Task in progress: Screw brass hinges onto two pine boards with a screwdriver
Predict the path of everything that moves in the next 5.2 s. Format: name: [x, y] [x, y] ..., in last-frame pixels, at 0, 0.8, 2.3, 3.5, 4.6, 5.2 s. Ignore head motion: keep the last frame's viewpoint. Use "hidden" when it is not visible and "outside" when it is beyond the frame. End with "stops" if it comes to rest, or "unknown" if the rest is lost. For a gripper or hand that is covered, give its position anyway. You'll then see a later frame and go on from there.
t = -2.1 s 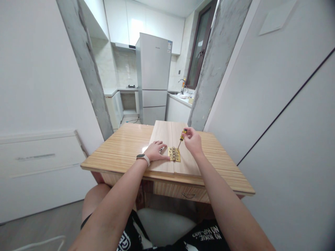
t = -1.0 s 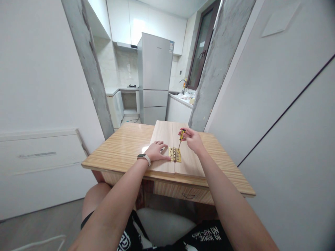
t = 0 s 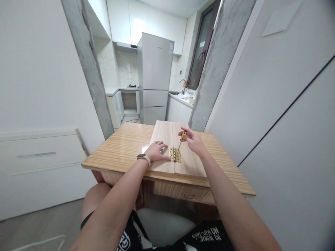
small metal screw: hidden hidden hidden [160, 148] [170, 148] [172, 150]

